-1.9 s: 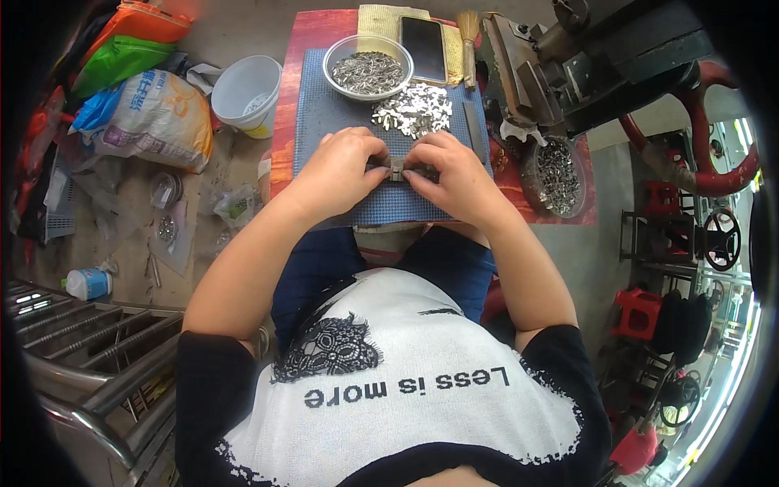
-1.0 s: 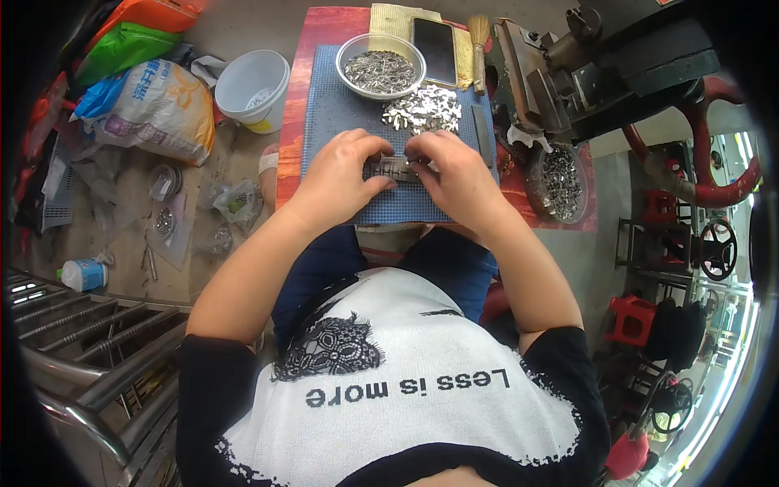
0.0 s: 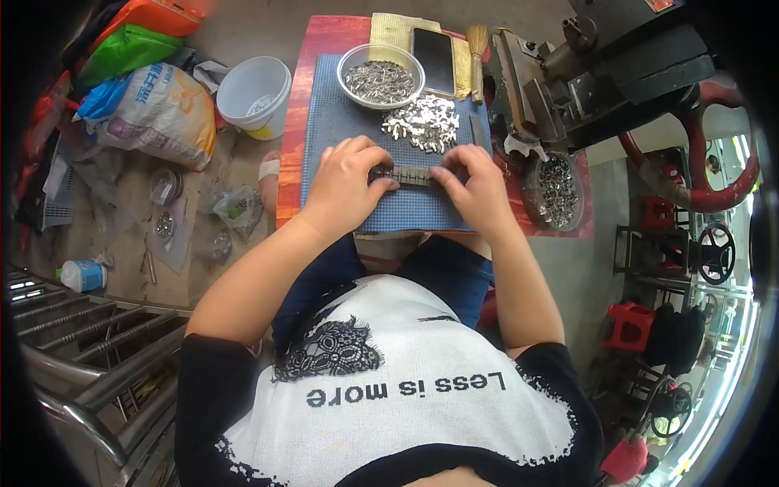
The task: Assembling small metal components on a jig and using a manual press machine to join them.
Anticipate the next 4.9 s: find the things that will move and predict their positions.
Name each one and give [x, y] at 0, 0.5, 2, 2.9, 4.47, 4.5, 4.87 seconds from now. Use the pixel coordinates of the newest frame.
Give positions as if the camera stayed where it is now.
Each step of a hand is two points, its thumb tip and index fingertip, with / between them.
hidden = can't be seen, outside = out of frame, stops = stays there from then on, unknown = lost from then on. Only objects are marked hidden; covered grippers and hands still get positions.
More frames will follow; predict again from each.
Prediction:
slotted metal jig bar: [411, 175] [408, 179] [407, 179] [407, 179] [387, 174] [387, 175] [402, 175]
left hand: [392, 187]/[388, 170] [376, 97]/[374, 64] [385, 78]/[388, 66] [384, 76]/[374, 69] [383, 181]/[368, 168] stops
right hand: [436, 171]/[448, 168] [439, 168]/[449, 173] [384, 69]/[393, 75] [384, 69]/[388, 72] [393, 168]/[399, 158] [396, 168]/[401, 158] [421, 172]/[424, 161]

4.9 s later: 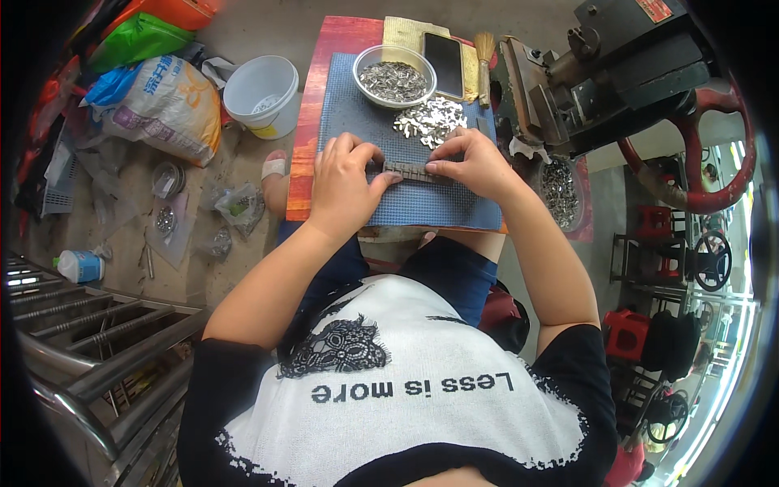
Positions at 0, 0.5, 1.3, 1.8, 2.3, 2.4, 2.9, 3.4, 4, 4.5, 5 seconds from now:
right hand: [429, 170]/[432, 160] [429, 170]/[433, 165] [412, 165]/[416, 159] [426, 170]/[433, 160] [433, 171]/[436, 165] [427, 170]/[431, 165] [425, 172]/[432, 165] [440, 174]/[442, 170] [451, 176]/[453, 171] [445, 106]/[445, 107] [472, 143]/[489, 144]

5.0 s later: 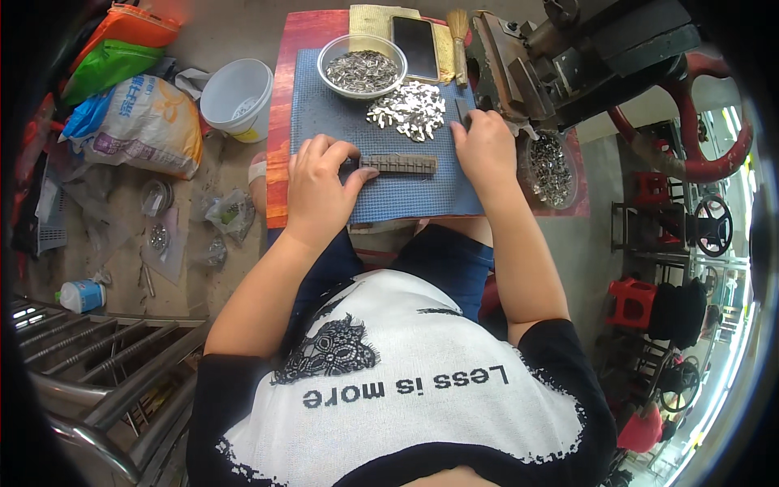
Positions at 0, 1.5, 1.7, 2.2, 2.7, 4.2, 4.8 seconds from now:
slotted metal jig bar: [397, 164] [407, 164] [538, 103] [523, 87] [521, 86] [520, 84] [569, 164]
flat gray metal strip: [463, 113] [416, 154] [548, 98] [536, 80] [541, 82] [541, 83] hidden
left hand: [371, 173]/[355, 160] [390, 166]/[381, 138] [483, 137]/[463, 54] [536, 126]/[514, 38] [533, 125]/[506, 38] [536, 125]/[500, 39] [557, 184]/[599, 116]
right hand: [453, 125]/[472, 124] [435, 170]/[436, 151] [523, 105]/[535, 99] [547, 85]/[549, 88] [604, 90]/[615, 102] [679, 149]/[693, 166] [582, 151]/[565, 148]

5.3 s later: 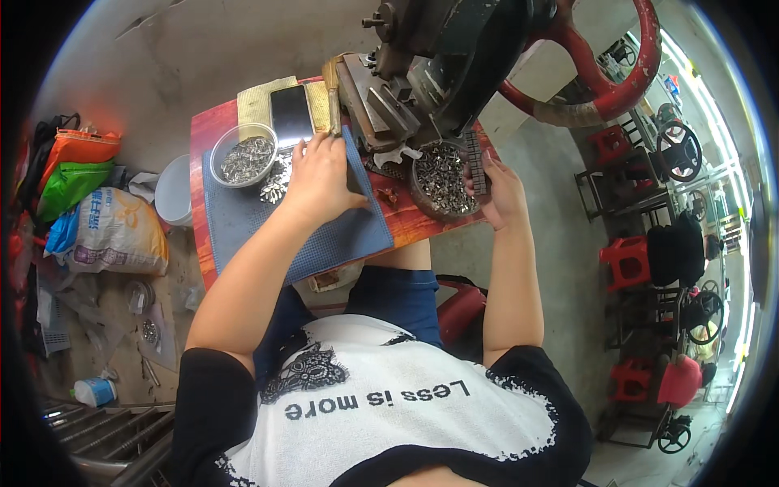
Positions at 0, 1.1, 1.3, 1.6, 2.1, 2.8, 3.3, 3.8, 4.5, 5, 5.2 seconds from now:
slotted metal jig bar: [477, 164] [350, 195] [349, 196] [349, 198] [351, 196] [290, 228] stops
left hand: [366, 202]/[338, 142] [305, 223]/[302, 218] [320, 233]/[315, 229] [322, 234]/[320, 231] [325, 241]/[323, 237] [241, 146]/[234, 146] [255, 181]/[249, 176] [248, 194]/[246, 177] [265, 201]/[267, 195] [269, 213]/[267, 208] [269, 217]/[267, 211]
right hand: [485, 149]/[467, 159] [353, 204]/[353, 186] unknown

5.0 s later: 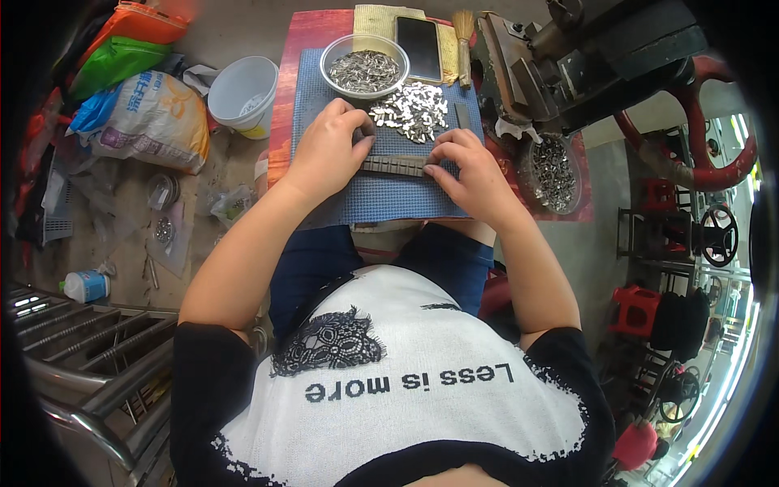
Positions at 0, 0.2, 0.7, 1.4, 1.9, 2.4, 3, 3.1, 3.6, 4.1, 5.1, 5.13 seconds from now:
left hand: [367, 139]/[365, 132] [366, 143]/[364, 135] [365, 138]/[362, 129] [359, 164]/[359, 155] [364, 164]/[364, 154] [395, 133]/[393, 126] [386, 136]/[389, 128] [389, 139]/[391, 131] [390, 136]/[388, 124] [370, 151]/[368, 145] [390, 128]/[386, 120] [389, 129]/[385, 121]
right hand: [431, 174]/[434, 164] [431, 170]/[433, 162] [426, 147]/[428, 139] [416, 143]/[421, 140] [417, 170]/[417, 162] [417, 134]/[417, 124] [418, 142]/[421, 134] [418, 142]/[420, 136] [408, 170]/[408, 161] [393, 135]/[397, 129] [412, 147]/[410, 139] [410, 144]/[409, 136]

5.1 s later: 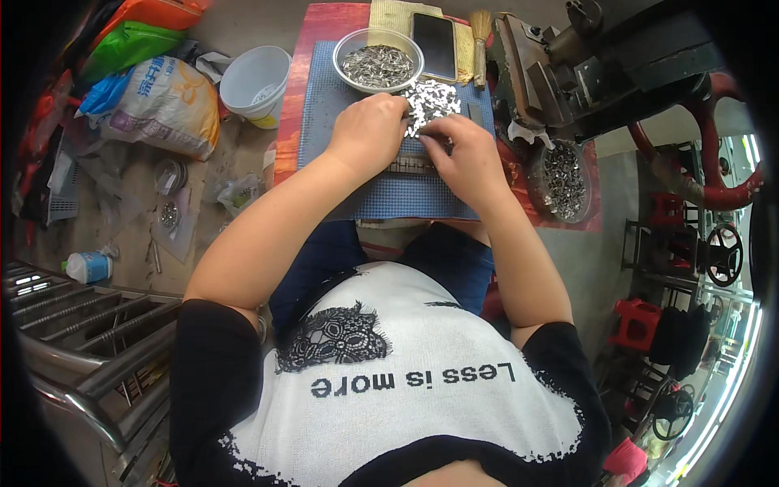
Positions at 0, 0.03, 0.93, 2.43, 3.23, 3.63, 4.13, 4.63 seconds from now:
left hand: [403, 123]/[400, 115] [402, 123]/[399, 115] [377, 139]/[373, 127] [388, 72]/[388, 63] [387, 58]/[389, 49] [389, 56]/[377, 46] [386, 58]/[375, 50] [369, 75]/[361, 66]
right hand: [424, 144]/[423, 136] [423, 140]/[422, 132] [405, 168]/[404, 155] [414, 68]/[421, 68] [387, 35]/[395, 50] [384, 38]/[386, 43] [381, 40]/[387, 45] [384, 60]/[393, 67]

